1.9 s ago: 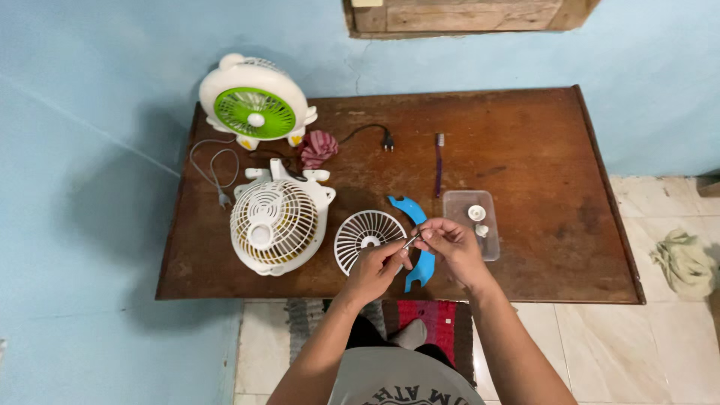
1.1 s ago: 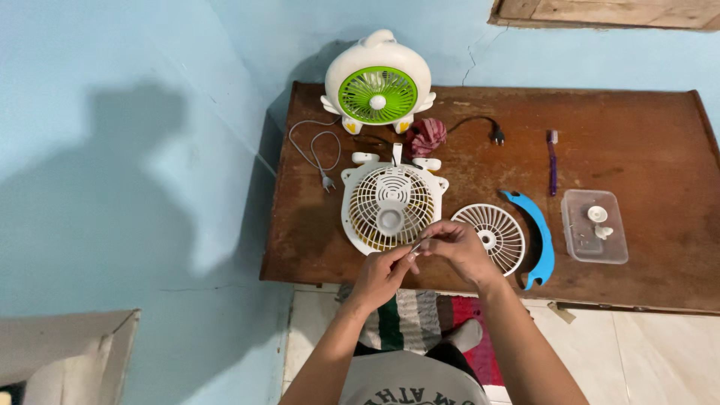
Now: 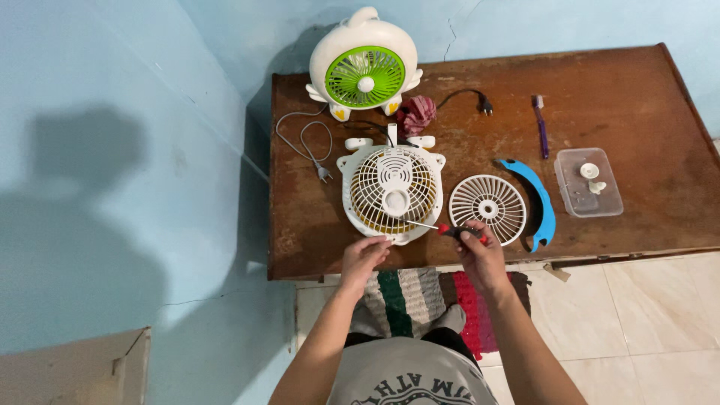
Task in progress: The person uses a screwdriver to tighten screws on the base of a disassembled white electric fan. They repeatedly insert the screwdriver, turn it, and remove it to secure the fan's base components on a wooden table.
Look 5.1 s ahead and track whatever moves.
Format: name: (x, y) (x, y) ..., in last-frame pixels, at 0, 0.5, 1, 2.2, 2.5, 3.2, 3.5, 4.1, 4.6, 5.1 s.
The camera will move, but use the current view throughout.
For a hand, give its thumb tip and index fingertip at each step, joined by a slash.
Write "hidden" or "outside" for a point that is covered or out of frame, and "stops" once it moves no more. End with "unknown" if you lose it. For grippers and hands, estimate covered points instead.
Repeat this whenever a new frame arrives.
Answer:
red and black screwdriver: (448, 231) (443, 239) (422, 238) (415, 227) (416, 230) (413, 221) (410, 222) (414, 224) (419, 227) (419, 229)
left hand: (384, 244)/(386, 239) (376, 242)/(379, 243) (379, 241)/(382, 244) (397, 247)/(402, 251) (396, 233)/(400, 229) (412, 238)/(418, 218) (411, 234)/(424, 218) (411, 236)/(427, 227) stops
right hand: (466, 234)/(468, 224) (452, 244)/(460, 232) (424, 246)/(432, 225) (412, 236)/(411, 219) (415, 238)/(415, 222) (406, 223)/(425, 228) (409, 228)/(416, 219) (407, 232)/(420, 217) stops

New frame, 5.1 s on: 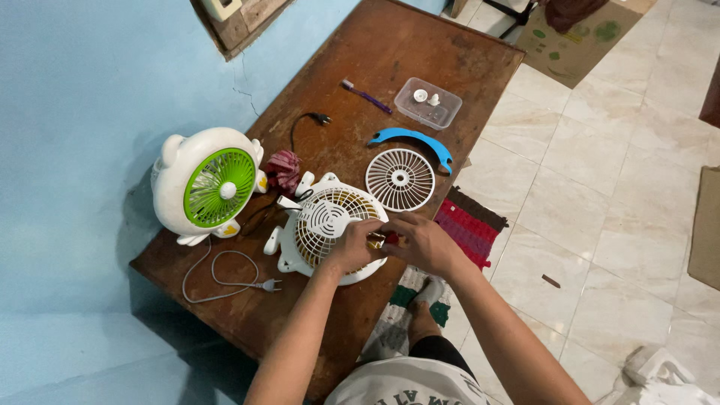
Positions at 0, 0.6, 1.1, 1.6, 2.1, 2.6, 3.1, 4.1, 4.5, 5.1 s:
right hand: (388, 251)/(385, 230) (390, 249)/(382, 230) (402, 253)/(397, 235) (389, 249)/(392, 238) (388, 251)/(389, 242) (386, 249)/(391, 239) (384, 250)/(391, 237) (389, 248)/(394, 231) stops

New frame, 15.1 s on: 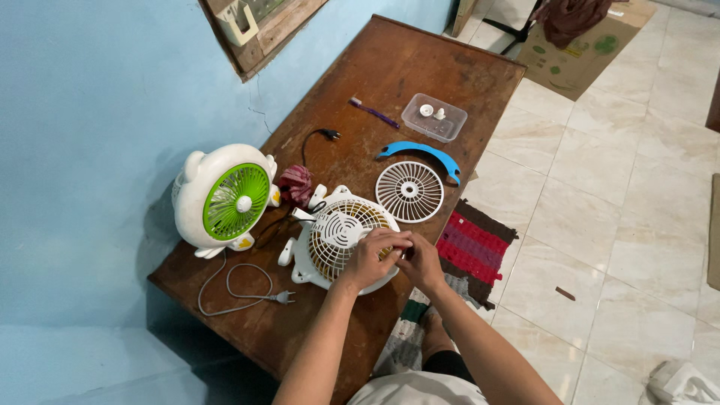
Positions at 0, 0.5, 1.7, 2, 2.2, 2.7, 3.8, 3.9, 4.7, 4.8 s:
red and black screwdriver: (401, 250) (398, 244) (451, 178) (445, 159) (438, 150) (437, 133) (465, 100) (467, 103) (438, 173) (426, 184)
small metal screw: hidden hidden hidden hidden hidden hidden (462, 86) (464, 91) (425, 165) (416, 174)
left hand: (401, 252)/(408, 244) (402, 249)/(402, 237) (437, 155)/(444, 157) (436, 140)/(439, 139) (429, 135)/(431, 132) (429, 113)/(429, 109) (469, 96)/(461, 89) (471, 102)/(463, 93) (440, 165)/(432, 161) (426, 176)/(416, 173)
right hand: (395, 258)/(398, 240) (394, 257)/(397, 246) (485, 147)/(480, 146) (456, 121)/(450, 119) (438, 133)/(438, 135) (437, 129)/(430, 127) (468, 80)/(463, 83) (469, 85)/(461, 88) (433, 164)/(418, 162) (429, 178)/(404, 171)

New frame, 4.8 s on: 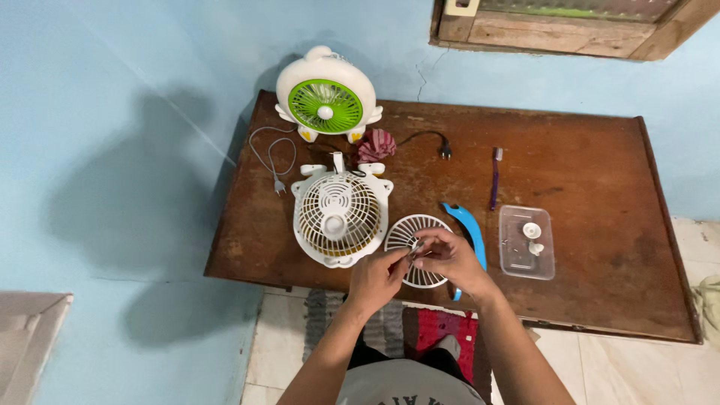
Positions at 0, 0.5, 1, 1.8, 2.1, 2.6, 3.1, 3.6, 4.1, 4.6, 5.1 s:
red and black screwdriver: (403, 262) (381, 235) (440, 186) (406, 162) (399, 162) (399, 160) (399, 164) (391, 160) (391, 169) stops
small metal screw: (417, 250) (404, 206) (392, 169) hidden hidden hidden hidden hidden hidden hidden hidden
left hand: (409, 259)/(412, 248) (377, 207)/(375, 213) (386, 208)/(387, 198) (391, 162)/(397, 152) (396, 165)/(398, 157) (396, 163)/(398, 156) (395, 166)/(397, 160) (392, 163)/(394, 152) (396, 169)/(396, 158) stops
right hand: (418, 265)/(415, 236) (387, 256)/(389, 241) (459, 194)/(463, 184) (395, 167)/(407, 156) (390, 169)/(402, 157) (390, 169)/(399, 156) (391, 172)/(400, 161) (387, 173)/(396, 156) (389, 182)/(399, 167) stops

